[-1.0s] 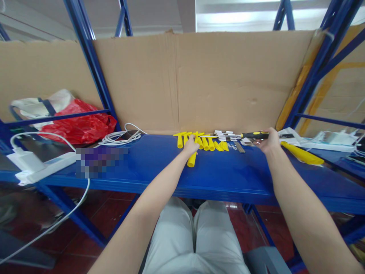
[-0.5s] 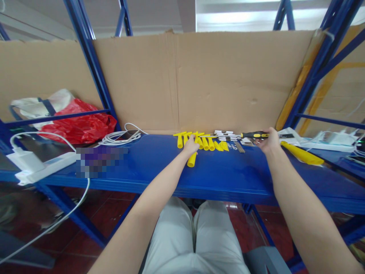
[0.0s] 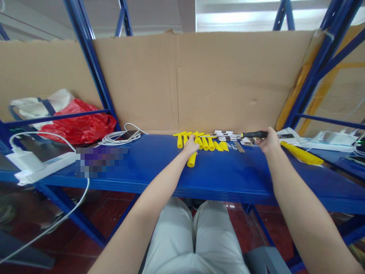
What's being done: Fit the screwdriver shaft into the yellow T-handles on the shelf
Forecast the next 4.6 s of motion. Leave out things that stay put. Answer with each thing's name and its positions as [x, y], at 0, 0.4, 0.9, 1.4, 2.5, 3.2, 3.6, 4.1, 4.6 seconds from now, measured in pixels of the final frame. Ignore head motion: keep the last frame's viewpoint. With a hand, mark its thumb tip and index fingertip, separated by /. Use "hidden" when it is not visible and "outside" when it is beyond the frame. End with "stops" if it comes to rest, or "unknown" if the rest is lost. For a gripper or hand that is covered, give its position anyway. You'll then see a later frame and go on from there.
black and yellow screwdriver: [245, 135] [244, 135] [245, 136] [245, 135] [245, 134] [245, 134] [245, 136] [245, 139] [221, 149]
left hand: [197, 146]/[196, 137] [197, 146]/[196, 137] [197, 146]/[195, 137] [197, 146]/[195, 136] [197, 146]/[196, 136] [197, 145]/[195, 136] [197, 145]/[195, 135] [197, 139]/[193, 130] [200, 142]/[202, 131]

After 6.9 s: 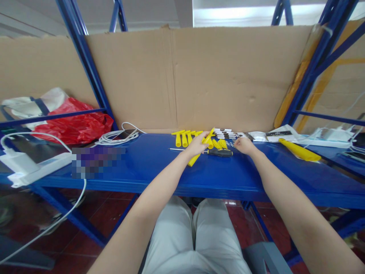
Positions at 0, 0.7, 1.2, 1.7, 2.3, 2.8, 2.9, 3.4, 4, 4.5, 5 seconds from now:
yellow T-handle scraper: [201, 148] [202, 150] [221, 145] [226, 144] [208, 131] [206, 143] stops
metal scraper blade: hidden hidden hidden hidden hidden hidden hidden hidden [223, 138] [229, 136] [233, 141]
left hand: [206, 145]/[211, 132] [209, 146]/[212, 133] [228, 139]/[230, 135] [232, 139]/[237, 139] [208, 133]/[218, 121] [205, 145]/[219, 139] [206, 146]/[220, 139] [206, 146]/[220, 141] stops
right hand: [236, 145]/[234, 147] [235, 147]/[234, 148] [234, 135]/[232, 138] [242, 138]/[239, 140] [237, 146]/[230, 146] [236, 146]/[228, 146] [235, 147]/[228, 146] [233, 146]/[227, 146] [222, 140]/[221, 143] [231, 136]/[231, 140] unknown

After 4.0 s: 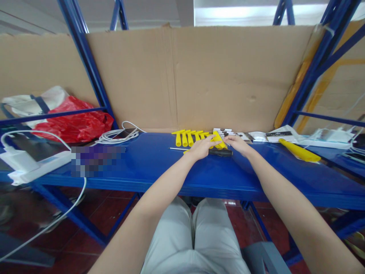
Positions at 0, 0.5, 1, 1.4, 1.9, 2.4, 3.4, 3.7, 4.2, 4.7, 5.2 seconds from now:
small yellow clamp plate: [218, 138] [217, 138] [217, 138] [217, 138] [219, 138] [225, 142] [231, 134] [225, 141] [223, 143] stops
metal scraper blade: [223, 138] [229, 135] [234, 141] [237, 144] hidden hidden hidden hidden hidden hidden hidden
right hand: [222, 140]/[221, 143] [231, 136]/[231, 140] unknown

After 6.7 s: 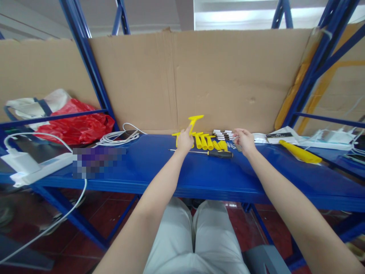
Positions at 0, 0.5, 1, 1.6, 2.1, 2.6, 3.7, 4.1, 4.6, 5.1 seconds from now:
yellow T-handle scraper: [192, 126] [174, 138] [172, 139] stops
yellow T-handle scraper: [296, 151] [296, 151] [296, 151] [296, 151] [296, 151] [295, 150] [256, 103] [212, 128] [210, 133] [201, 131]
black and white card sleeve: hidden hidden hidden hidden hidden hidden [259, 86] [206, 117] [203, 124] [210, 130]
left hand: [189, 135]/[190, 125] [174, 141]/[176, 139] [180, 142]/[179, 138] [176, 143]/[175, 138] [180, 139]/[181, 131] [191, 140]/[195, 130] [197, 132]/[194, 124] [201, 128]/[198, 123] [196, 128]/[194, 130] [203, 129]/[205, 132]
right hand: [235, 129]/[235, 130] [232, 135]/[231, 133] [231, 135]/[231, 134] [257, 142]/[259, 138] [259, 147]/[266, 140] [287, 150]/[299, 143] [251, 116]/[257, 107] [215, 137]/[215, 129] [213, 140]/[213, 131] [210, 142]/[214, 125]

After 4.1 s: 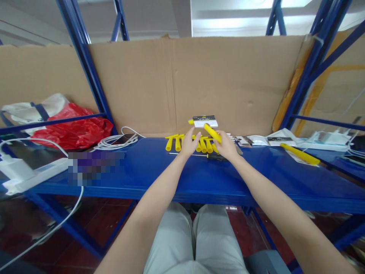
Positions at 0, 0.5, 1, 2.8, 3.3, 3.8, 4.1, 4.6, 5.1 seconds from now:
black and yellow screwdriver: [212, 156] [212, 156] [212, 156] [212, 156] [212, 156] [212, 156] [212, 156] [213, 155] [228, 134]
yellow T-handle scraper: [211, 132] [209, 137] [200, 135] [181, 137] [184, 136] [193, 142] [192, 148] stops
black and white card sleeve: [205, 121] [202, 128] [209, 133] [247, 140] [244, 140] stops
left hand: [200, 132]/[197, 127] [195, 132]/[193, 133] [202, 132]/[204, 136] [188, 134]/[186, 133] [192, 135]/[189, 131] [196, 139]/[189, 130] [199, 143]/[200, 139] [198, 146]/[197, 141] [195, 142]/[194, 140]
right hand: [215, 140]/[214, 132] [212, 144]/[212, 134] [209, 145]/[213, 128] [254, 140]/[252, 139] unknown

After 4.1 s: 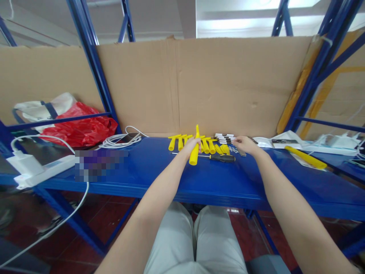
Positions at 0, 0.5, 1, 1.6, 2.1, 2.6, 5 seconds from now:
black and yellow screwdriver: [214, 158] [216, 156] [231, 135] [244, 131] [244, 131] hidden [245, 134]
left hand: [201, 144]/[203, 140] [201, 146]/[199, 142] [198, 143]/[197, 141] [197, 144]/[195, 142] stops
right hand: [231, 141]/[230, 144] [222, 160]/[219, 160] [240, 136]/[234, 129] [251, 132]/[248, 127] [250, 133]/[248, 128] unknown

